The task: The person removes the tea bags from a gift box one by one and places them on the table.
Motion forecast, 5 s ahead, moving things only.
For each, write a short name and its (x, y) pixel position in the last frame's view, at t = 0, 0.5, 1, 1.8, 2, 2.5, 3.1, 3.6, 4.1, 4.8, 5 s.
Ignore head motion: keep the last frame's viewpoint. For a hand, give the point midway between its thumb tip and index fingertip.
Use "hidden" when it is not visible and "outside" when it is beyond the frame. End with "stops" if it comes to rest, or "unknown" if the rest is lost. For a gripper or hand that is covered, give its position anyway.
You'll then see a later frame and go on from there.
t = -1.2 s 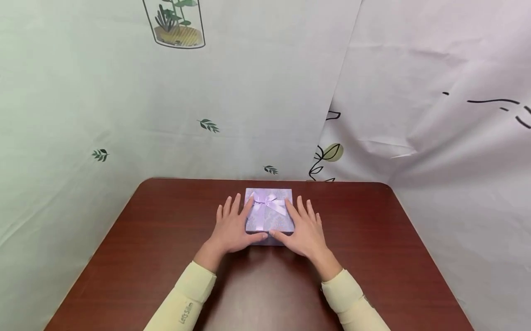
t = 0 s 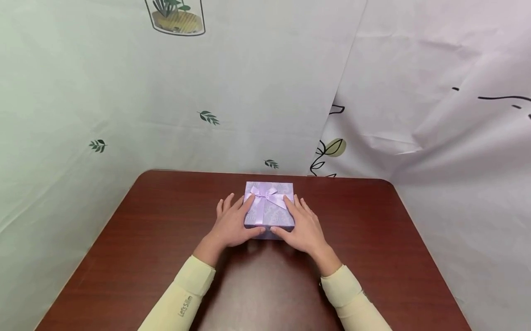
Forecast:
purple gift box lid with bow: (270, 205) (270, 203) (270, 204) (271, 200) (271, 200) (270, 196) (260, 194) (246, 193) (232, 193) (212, 195) (207, 195)
left hand: (254, 213) (254, 211) (255, 211) (256, 207) (256, 206) (254, 203) (244, 200) (230, 200) (216, 201) (196, 204) (191, 204)

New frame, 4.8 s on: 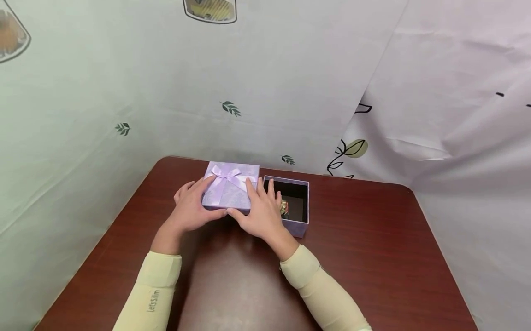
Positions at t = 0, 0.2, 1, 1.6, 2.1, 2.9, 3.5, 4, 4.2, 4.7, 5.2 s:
purple gift box lid with bow: (230, 187) (225, 187) (210, 188) (209, 195) (210, 199) (209, 203) stops
left hand: (215, 194) (209, 194) (194, 195) (193, 202) (194, 207) (193, 210) (193, 212) (193, 211) (193, 208) (194, 201) (203, 198)
right hand: (232, 194) (227, 194) (214, 197) (216, 206) (216, 211) (215, 213) (215, 215) (213, 210) (212, 205) (213, 194) unknown

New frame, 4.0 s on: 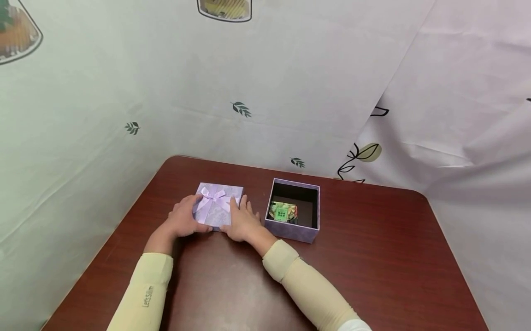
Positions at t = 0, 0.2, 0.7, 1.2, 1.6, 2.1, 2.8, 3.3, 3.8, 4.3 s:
left hand: (200, 213) (201, 210) (202, 203) (212, 200) (224, 199) (243, 197) (269, 199) (280, 203) unknown
right hand: (221, 212) (221, 207) (221, 196) unknown

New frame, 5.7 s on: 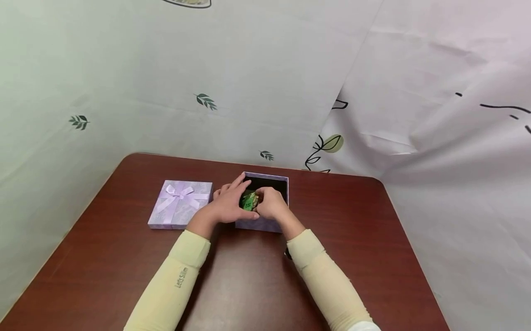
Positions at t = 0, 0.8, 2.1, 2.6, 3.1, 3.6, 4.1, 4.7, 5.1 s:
green tea bag packet: (251, 201) (250, 201) (262, 195) (274, 192) (287, 193) (302, 194) (307, 200) stops
right hand: (252, 201) (249, 200) (264, 198) (277, 195) (290, 197) (305, 198) (310, 203) stops

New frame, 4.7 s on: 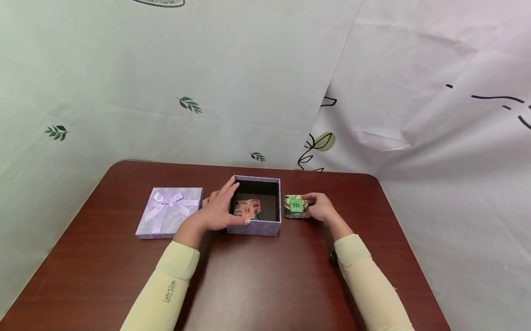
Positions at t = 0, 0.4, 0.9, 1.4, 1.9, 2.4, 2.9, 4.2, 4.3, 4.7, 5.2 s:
right hand: (301, 208) (303, 207) (307, 203) (292, 195) (269, 195) (252, 205) (250, 209) (246, 209) (246, 208) (244, 208) (241, 206)

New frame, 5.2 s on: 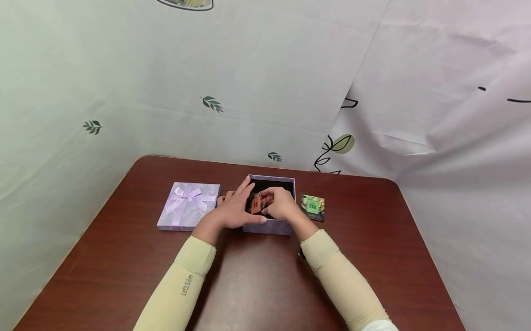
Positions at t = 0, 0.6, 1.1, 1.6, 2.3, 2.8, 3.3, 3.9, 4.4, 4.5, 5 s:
dark tea bag packet with salmon-orange label: (260, 203) (265, 200) (272, 197) (282, 196) (296, 196) (306, 197) (315, 200) (325, 205) (334, 208) (336, 209) (341, 210)
right hand: (257, 204) (267, 198) (275, 197) (286, 196) (303, 198) (312, 199) (324, 202) (334, 205) (343, 209) (345, 209) (349, 211)

